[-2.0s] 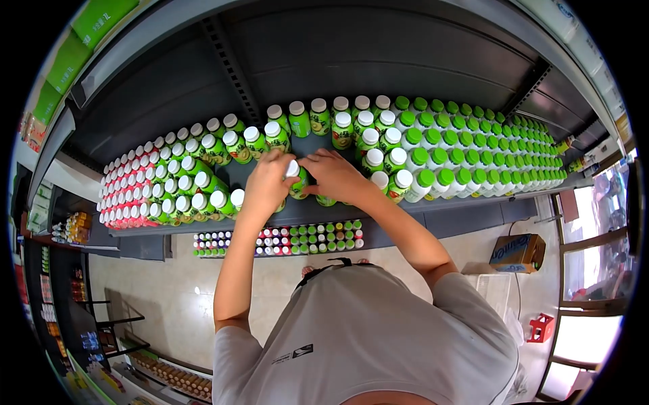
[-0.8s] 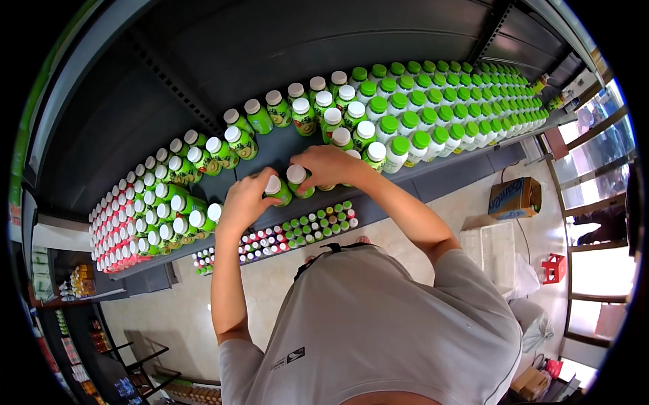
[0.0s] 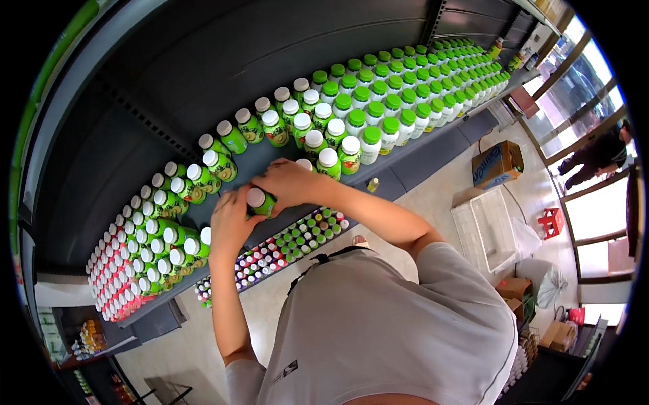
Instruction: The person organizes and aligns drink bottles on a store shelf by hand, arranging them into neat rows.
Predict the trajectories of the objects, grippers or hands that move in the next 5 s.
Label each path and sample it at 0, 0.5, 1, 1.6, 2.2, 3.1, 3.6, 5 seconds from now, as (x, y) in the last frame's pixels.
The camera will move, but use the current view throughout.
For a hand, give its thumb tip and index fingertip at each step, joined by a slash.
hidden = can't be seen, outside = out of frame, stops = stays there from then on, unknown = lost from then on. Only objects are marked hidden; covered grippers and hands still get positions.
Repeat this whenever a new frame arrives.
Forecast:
green tea bottle with white cap: hidden hidden hidden (217, 239) (221, 229) (221, 229) (221, 229) (198, 243)
green tea bottle with white cap: hidden hidden hidden hidden hidden (200, 252) (196, 254) (180, 264)
left hand: (259, 219)/(247, 189) (247, 224)/(235, 206) (242, 226)/(230, 203) (209, 248)/(200, 232) (215, 236)/(206, 223) (199, 263)/(184, 241) (199, 259)/(184, 240) (185, 268)/(168, 252)
right hand: (278, 215)/(260, 185) (272, 213)/(258, 187) (271, 214)/(255, 188) (220, 246)/(210, 228) (223, 235)/(217, 216) (290, 260)/(287, 247) (393, 315)/(395, 319) (195, 255)/(181, 230)

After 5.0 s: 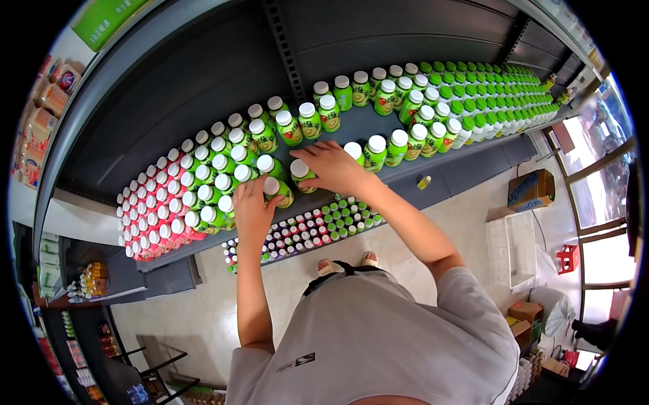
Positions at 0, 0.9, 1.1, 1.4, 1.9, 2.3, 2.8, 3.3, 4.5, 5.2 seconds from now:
green tea bottle with white cap: (354, 155) (354, 155) (354, 155) (354, 155) (354, 155) (354, 155) (371, 155) (372, 155) (375, 156) (378, 154)
green tea bottle with white cap: (375, 152) (375, 152) (375, 152) (375, 152) (375, 152) (375, 152) hidden hidden hidden (398, 150)
green tea bottle with white cap: (303, 175) (300, 185) (299, 186) (300, 185) (329, 168) (328, 167) (332, 170) stops
green tea bottle with white cap: (278, 191) (276, 189) (276, 191) (287, 189) (305, 185) stops
left hand: (279, 198)/(266, 176) (281, 200)/(269, 180) (288, 201)/(271, 180) (303, 200)/(284, 174) (307, 196)/(296, 168) (309, 195)/(297, 168) (341, 179)/(330, 145) (361, 163)/(349, 146) (363, 160)/(352, 146) (345, 174)/(340, 153)
right hand: (302, 184)/(295, 153) (297, 194)/(298, 167) (298, 197)/(296, 166) (303, 191)/(296, 165) (326, 177)/(328, 153) (325, 177)/(330, 154) (361, 158)/(364, 137) (374, 160)/(372, 137) (376, 162)/(374, 140) (394, 159)/(392, 139)

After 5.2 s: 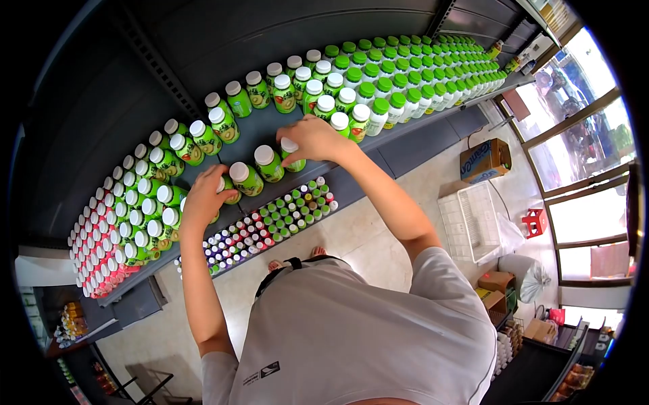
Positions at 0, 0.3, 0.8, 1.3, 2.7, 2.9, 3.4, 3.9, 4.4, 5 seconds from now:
green tea bottle with white cap: (172, 195) (172, 195) (172, 195) (172, 195) (172, 195) (172, 195) (172, 195) (172, 195) (165, 194) (244, 113)
left hand: (234, 193)/(226, 171) (232, 193)/(226, 168) (232, 196)/(225, 167) (227, 200)/(217, 177) (186, 158)/(176, 130) (183, 158)/(176, 131) (170, 164)/(160, 145) (159, 213)/(148, 207) (163, 196)/(155, 188) (238, 110)/(232, 97)
right hand: (286, 166)/(283, 143) (288, 165)/(283, 143) (273, 171)/(263, 143) (264, 177)/(259, 152) (228, 134)/(215, 111) (230, 132)/(215, 110) (230, 128)/(216, 105) (196, 200)/(187, 189) (173, 203)/(171, 185) (243, 115)/(240, 97)

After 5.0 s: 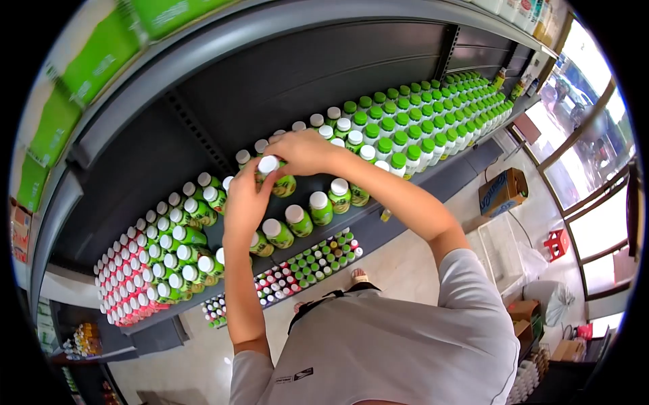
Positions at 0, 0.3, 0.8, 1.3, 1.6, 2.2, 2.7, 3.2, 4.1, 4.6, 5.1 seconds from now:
green tea bottle with white cap: (276, 175) (317, 161) (319, 163) hidden hidden hidden hidden hidden hidden hidden hidden
green tea bottle with white cap: hidden hidden hidden hidden (200, 212) (247, 206) (319, 179) (325, 178) hidden hidden hidden
left hand: (271, 173)/(265, 161) (309, 170)/(303, 151) (318, 169)/(308, 155) (227, 202)/(221, 192) (196, 220)/(185, 204) (247, 205)/(234, 195) (323, 180)/(316, 167) (333, 179)/(325, 166) (201, 212)/(196, 210) (194, 201)/(185, 185) (189, 201)/(180, 189)
right hand: (276, 177)/(272, 160) (319, 163)/(310, 148) (323, 164)/(316, 151) (263, 184)/(251, 170) (206, 211)/(195, 199) (252, 204)/(242, 192) (331, 177)/(322, 166) (339, 177)/(331, 166) (250, 196)/(240, 185) (199, 183)/(192, 178) (198, 192)/(191, 188)

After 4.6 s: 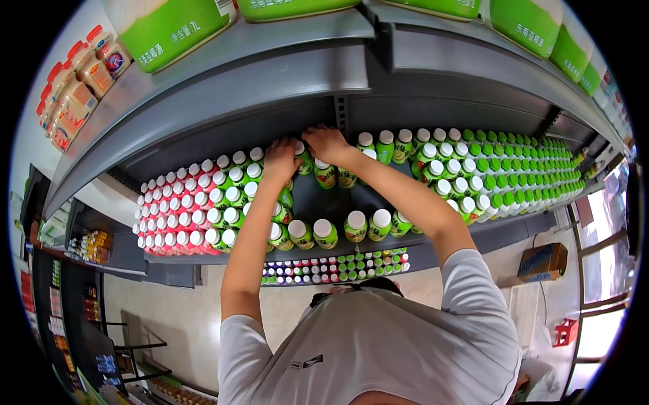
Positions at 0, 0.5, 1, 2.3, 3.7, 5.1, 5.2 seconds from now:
green tea bottle with white cap: hidden hidden (286, 172) (413, 159) hidden hidden hidden
green tea bottle with white cap: hidden hidden hidden hidden (291, 189) (416, 176) (415, 177)
left hand: (299, 161)/(295, 141) (293, 159)/(288, 143) (284, 173)/(281, 158) (417, 159)/(416, 143) (289, 191)/(281, 180) (420, 177)/(416, 160) (417, 178)/(411, 162)
right hand: (313, 146)/(306, 137) (310, 154)/(303, 147) (293, 169)/(284, 156) (413, 164)/(414, 143) (306, 199)/(294, 174) (419, 185)/(419, 164) (417, 180)/(416, 161)

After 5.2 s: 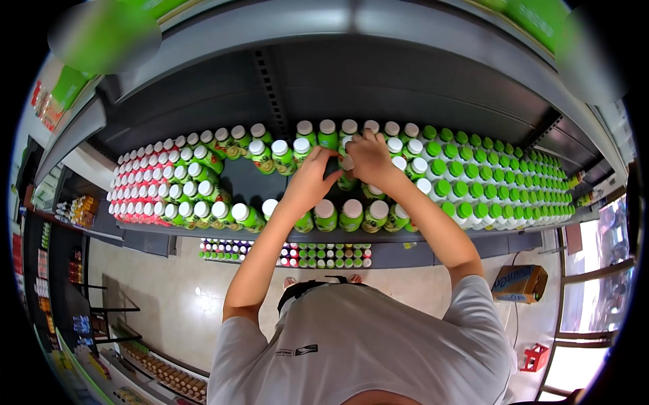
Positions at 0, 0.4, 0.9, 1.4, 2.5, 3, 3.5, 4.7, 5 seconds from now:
green tea bottle with white cap: hidden hidden (216, 187) (315, 184) hidden hidden hidden hidden hidden
green tea bottle with white cap: hidden hidden hidden hidden hidden (190, 192) (216, 181) (321, 157) hidden
left hand: (337, 173)/(334, 155) (211, 182)/(207, 178) (213, 189)/(210, 183) (309, 182)/(310, 172) (281, 197)/(279, 186) (185, 196)/(183, 188) (211, 183)/(210, 174) (286, 169)/(283, 160) (200, 175)/(195, 164)
right hand: (349, 175)/(351, 155) (244, 183)/(242, 166) (222, 192)/(223, 180) (316, 191)/(318, 174) (289, 187)/(284, 175) (196, 195)/(192, 184) (219, 182)/(218, 172) (312, 143)/(303, 123) (218, 174)/(209, 158)

